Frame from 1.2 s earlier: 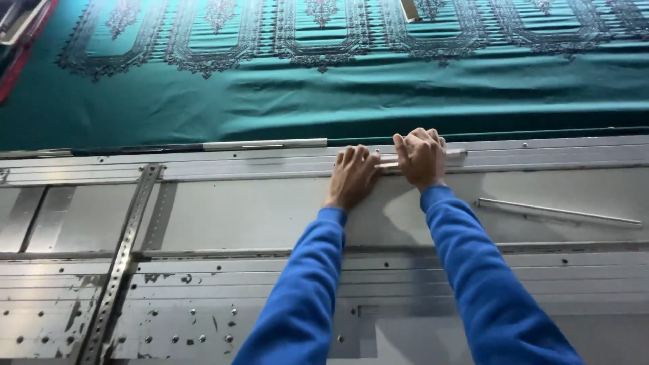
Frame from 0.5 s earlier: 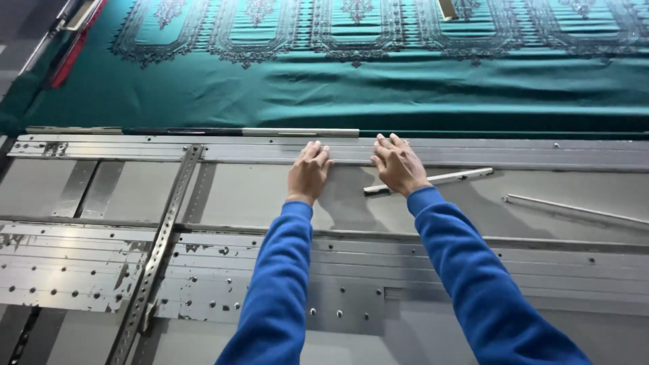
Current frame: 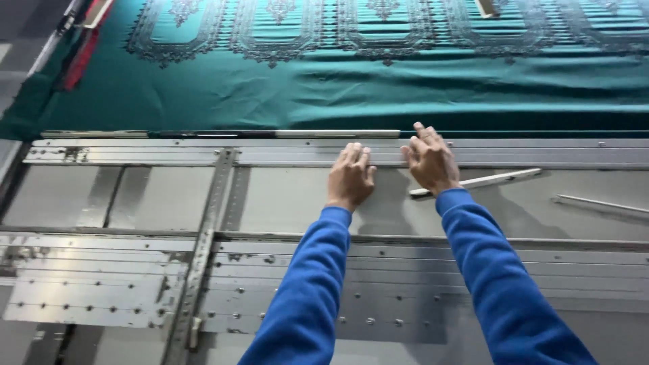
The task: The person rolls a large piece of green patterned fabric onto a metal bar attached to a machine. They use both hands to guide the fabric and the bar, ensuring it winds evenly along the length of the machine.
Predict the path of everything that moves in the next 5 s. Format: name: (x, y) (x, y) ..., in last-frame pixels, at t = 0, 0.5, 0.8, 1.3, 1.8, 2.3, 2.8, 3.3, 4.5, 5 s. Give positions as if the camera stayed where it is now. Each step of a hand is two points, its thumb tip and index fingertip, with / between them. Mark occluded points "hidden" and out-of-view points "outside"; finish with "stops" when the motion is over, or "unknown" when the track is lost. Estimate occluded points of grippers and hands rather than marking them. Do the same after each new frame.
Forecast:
light grey clamp strip: (338, 133) (345, 135) (344, 136) (343, 131) (342, 162) (353, 189) stops
left hand: (375, 168)/(368, 149) (330, 142)/(322, 136) (328, 139)/(319, 136) (328, 129)/(320, 134) (332, 169)/(318, 163) (265, 161)/(264, 147) (271, 167)/(271, 149) (247, 162)/(247, 142) (231, 142)/(224, 140) (232, 141)/(225, 140)
right hand: (404, 149)/(410, 139) (336, 142)/(351, 134) (331, 140)/(350, 138) (332, 122)/(354, 136) (341, 142)/(353, 153) (272, 157)/(273, 146) (273, 153)/(273, 144) (270, 144)/(276, 132) (227, 141)/(241, 137) (229, 142)/(244, 137)

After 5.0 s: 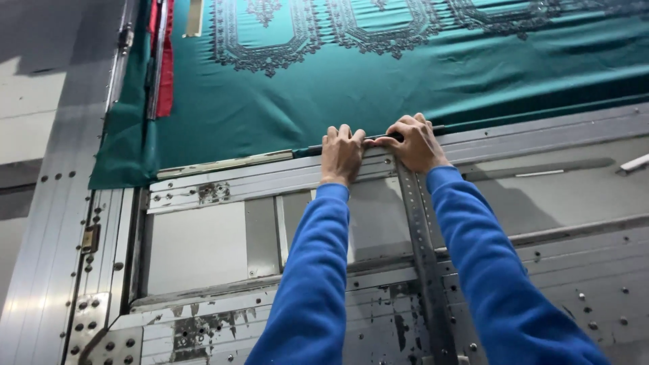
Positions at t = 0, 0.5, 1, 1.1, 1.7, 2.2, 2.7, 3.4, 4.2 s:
black clamp strip: (376, 140) (377, 139) (377, 138) (377, 139) (373, 129) (452, 165) (491, 176) (506, 178) (506, 178)
left hand: (370, 141)/(358, 142) (371, 141)/(357, 142) (371, 139)/(358, 140) (371, 139)/(358, 140) (368, 125)/(356, 131) (392, 168)/(383, 153) (384, 208)/(378, 185) (290, 196)/(286, 170) (230, 155)/(228, 155)
right hand: (376, 142)/(387, 134) (378, 142)/(387, 134) (377, 139)/(387, 134) (378, 140)/(387, 134) (372, 124)/(391, 130) (461, 130)/(474, 154) (469, 185)/(458, 172) (300, 183)/(302, 166) (230, 154)/(256, 155)

